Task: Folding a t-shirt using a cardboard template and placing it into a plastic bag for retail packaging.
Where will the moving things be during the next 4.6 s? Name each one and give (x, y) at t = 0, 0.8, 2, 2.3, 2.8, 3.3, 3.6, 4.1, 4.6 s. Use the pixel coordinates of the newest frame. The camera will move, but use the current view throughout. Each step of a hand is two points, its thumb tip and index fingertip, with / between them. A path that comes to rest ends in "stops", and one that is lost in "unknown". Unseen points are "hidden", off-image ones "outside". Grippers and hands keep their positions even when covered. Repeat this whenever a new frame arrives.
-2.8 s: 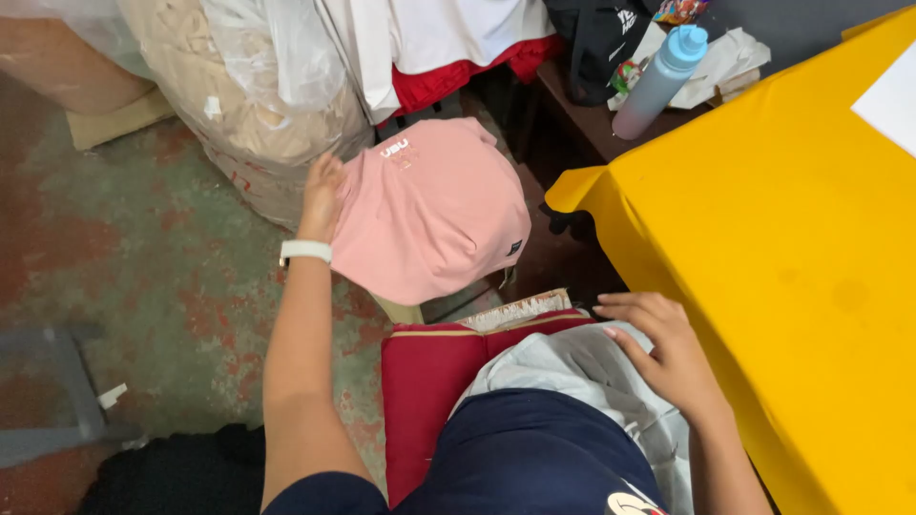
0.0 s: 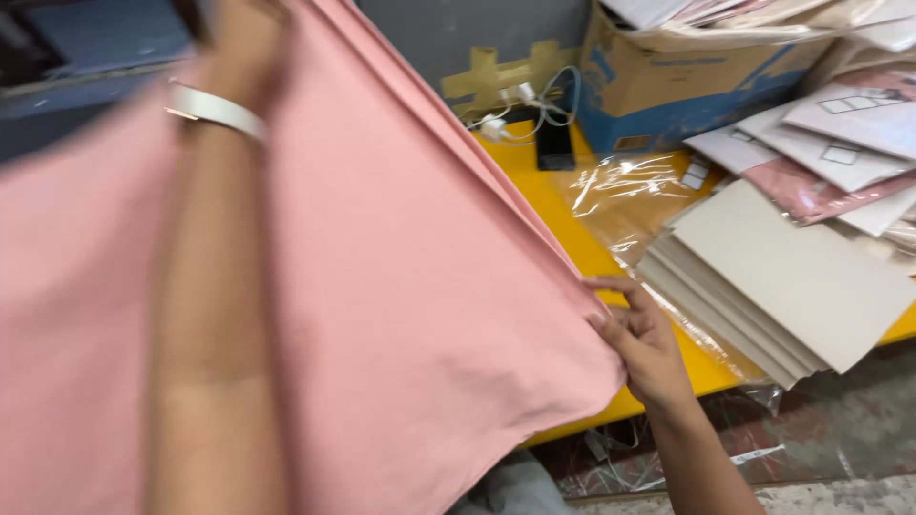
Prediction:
pink t-shirt: (358, 300) (464, 308) (422, 312) (393, 317) (411, 337) (393, 339) (414, 317) (426, 304) (417, 314)
right hand: (594, 320)/(590, 287) (689, 362)/(693, 326) (257, 406)/(233, 415) (235, 426)/(232, 419) (420, 500)/outside (333, 418)/(317, 411) (292, 270)/(276, 252) (266, 252)/(274, 247) (328, 212)/(349, 201)

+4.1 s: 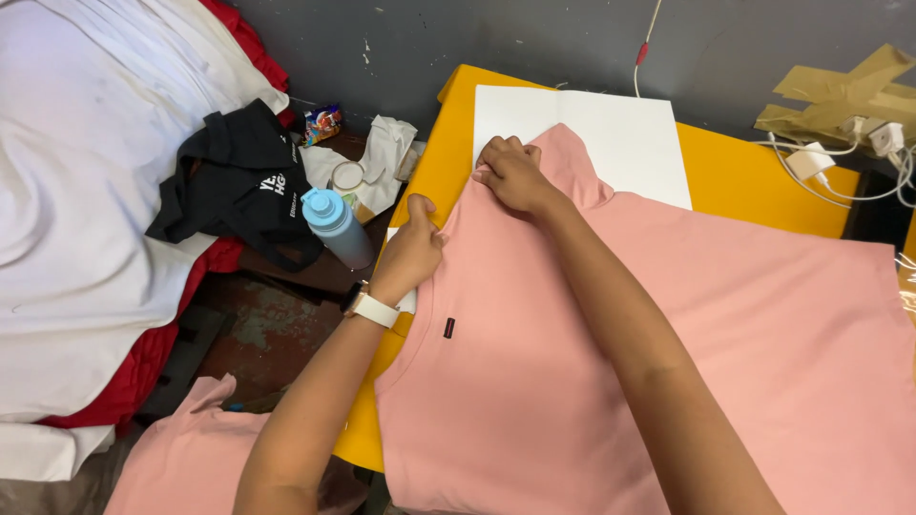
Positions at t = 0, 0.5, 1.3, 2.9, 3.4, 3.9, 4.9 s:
pink t-shirt: (637, 351) (622, 357) (657, 397) (650, 407) stops
left hand: (439, 238)/(429, 211) (482, 265)/(473, 224) (473, 280)/(463, 232) unknown
right hand: (474, 177)/(482, 175) (561, 167)/(584, 161) (688, 204)/(710, 190) outside outside outside outside

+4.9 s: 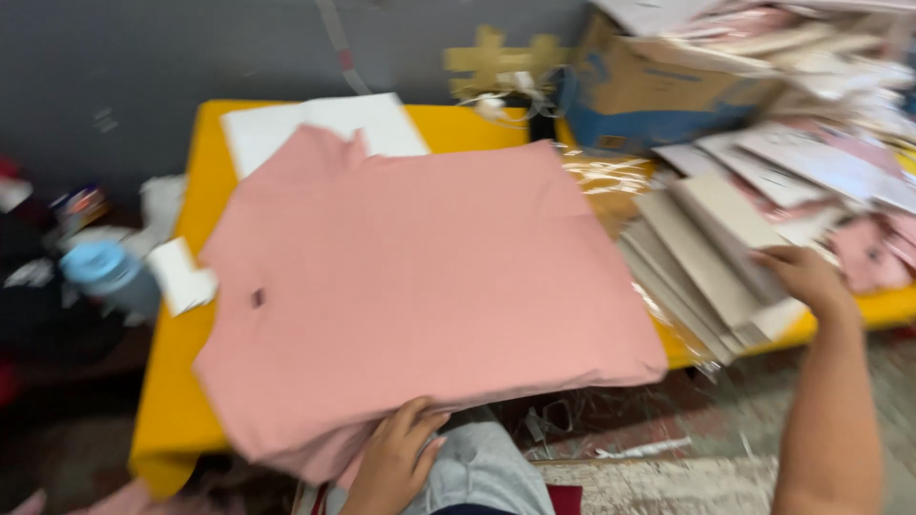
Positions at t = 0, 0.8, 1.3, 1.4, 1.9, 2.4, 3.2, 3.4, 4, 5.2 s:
pink t-shirt: (422, 286) (422, 286) (422, 286) (422, 286) (423, 262) (433, 258) (439, 248) (435, 250) (444, 256) (428, 243)
beige cardboard template sheet: (734, 236) (399, 346) (301, 302) (296, 299) (285, 253) stops
left hand: (440, 441)/(445, 416) (332, 402)/(317, 376) (214, 347)/(212, 331) (215, 349)/(209, 332) (306, 486)/(285, 445) (343, 469)/(320, 423) (278, 259)/(279, 267) (279, 260)/(284, 272) (275, 262)/(258, 279) (272, 256)/(274, 274)
right hand: (754, 254)/(755, 251) (429, 297)/(423, 269) (332, 255)/(326, 230) (328, 254)/(320, 227) (301, 357)/(266, 321) (302, 354)/(265, 324) (341, 307)/(313, 267) (338, 313)/(309, 290) (528, 388)/(552, 335) (546, 239)/(553, 215)

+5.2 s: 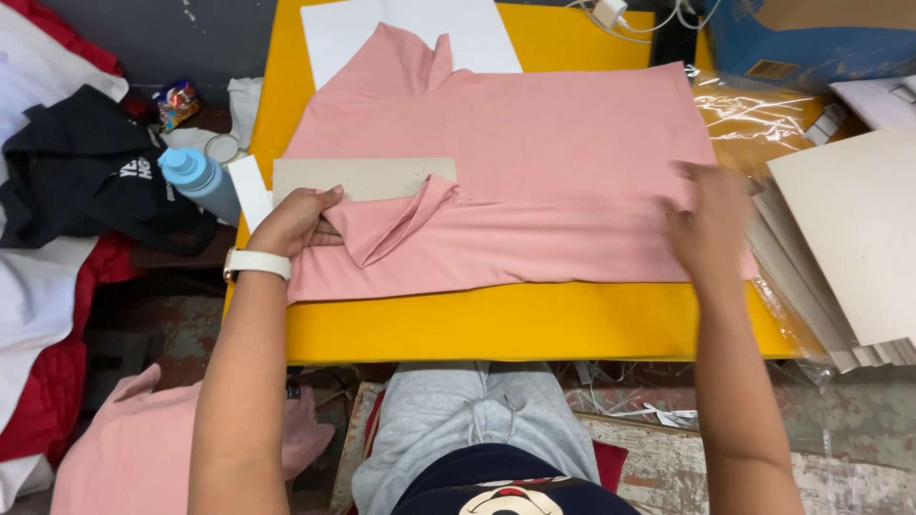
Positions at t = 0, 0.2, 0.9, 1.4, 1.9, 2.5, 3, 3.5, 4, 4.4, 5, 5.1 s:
pink t-shirt: (508, 186) (515, 182) (523, 184) (518, 182) (521, 191) (526, 200) (519, 200) (519, 199) (518, 198) (522, 189) (544, 178) (545, 176)
left hand: (343, 186)/(345, 204) (342, 189)/(344, 204) (333, 175)/(350, 194) (340, 178)/(350, 188) (343, 195)/(349, 188) (266, 297)/(217, 270) (263, 306)/(240, 300) (278, 296)/(250, 294) (288, 299)/(251, 281) (321, 243)/(322, 215) (353, 221)/(339, 185) (353, 220)/(339, 184)
right hand: (654, 202)/(671, 174) (475, 210)/(434, 169) (420, 191)/(406, 176) (430, 250)/(416, 215) (366, 217)/(361, 212) (379, 235)/(344, 231) (373, 234)/(349, 232) (373, 234)/(348, 232) (375, 234)/(349, 233) (376, 236)/(353, 234) (378, 73)/(360, 49) (376, 65)/(371, 54)

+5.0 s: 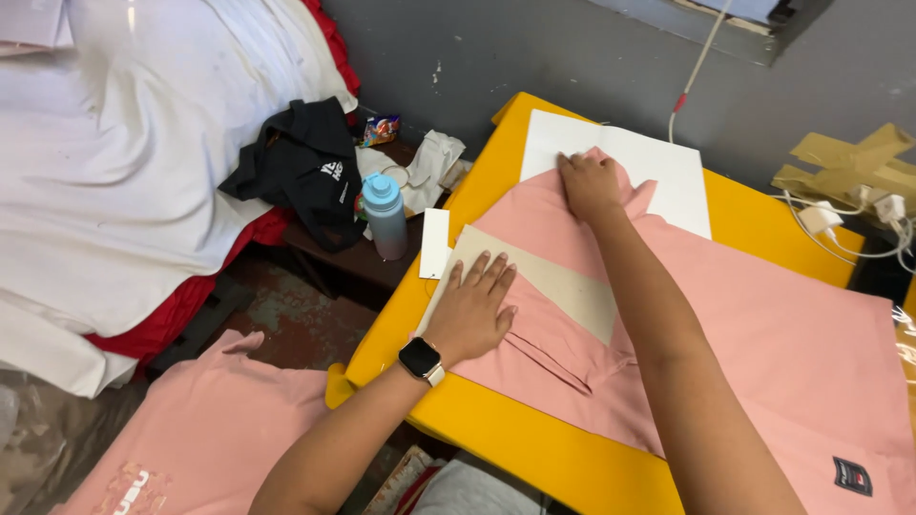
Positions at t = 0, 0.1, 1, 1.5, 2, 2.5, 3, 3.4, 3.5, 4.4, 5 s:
pink t-shirt: (687, 343) (687, 341) (670, 393) (693, 409) (642, 381) (651, 380) (665, 394) (666, 395) (666, 392) stops
left hand: (515, 311)/(512, 272) (514, 310)/(512, 271) (475, 234)/(461, 231) (554, 325)/(528, 275) (545, 319)/(527, 272) (545, 314)/(533, 275) (515, 308)/(524, 293) (504, 271)/(506, 241) (503, 292)/(498, 241) (487, 234)/(485, 234) (473, 228)/(467, 235)
right hand: (573, 186)/(566, 161) (574, 179)/(573, 169) (474, 432)/(485, 413) (515, 471)/(517, 463) (887, 344)/(881, 354) (874, 480)/(877, 440) (640, 426)/(629, 413) (619, 324)/(639, 286) (619, 321)/(637, 282) (504, 318)/(503, 300) (503, 318)/(502, 300)

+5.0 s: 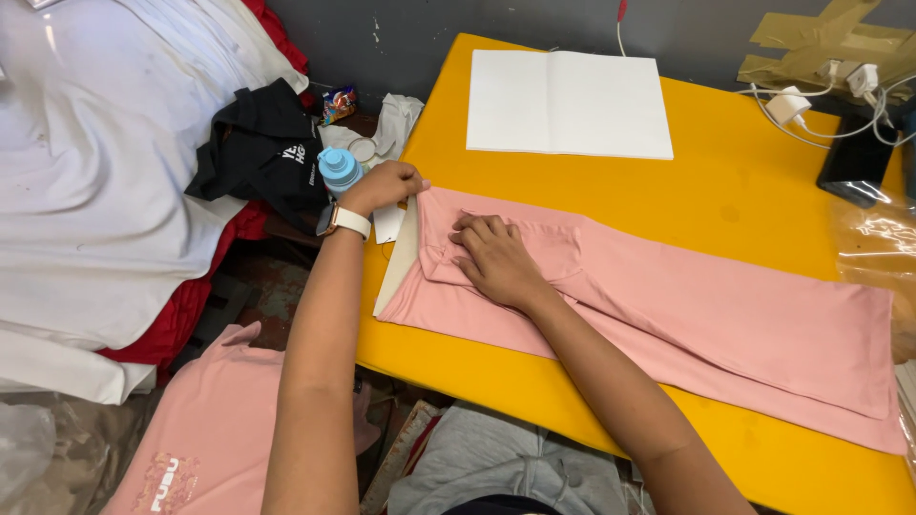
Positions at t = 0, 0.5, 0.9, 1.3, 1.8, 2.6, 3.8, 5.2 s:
pink t-shirt: (630, 300) (636, 310) (638, 302) (632, 315) (632, 313) (637, 320) (533, 285) (659, 352)
left hand: (422, 181)/(420, 189) (385, 210)/(388, 209) (419, 184)/(419, 182) (359, 277)/(338, 267) (385, 315)/(358, 299) (451, 255)/(437, 232) (475, 278)/(461, 234) (568, 319)/(574, 318)
right hand: (457, 263)/(455, 245) (443, 287)/(444, 248) (445, 287)/(446, 247) (444, 293)/(445, 251) (443, 293)/(444, 250) (451, 288)/(453, 254) (653, 234)/(673, 203) (785, 446)/(796, 467)

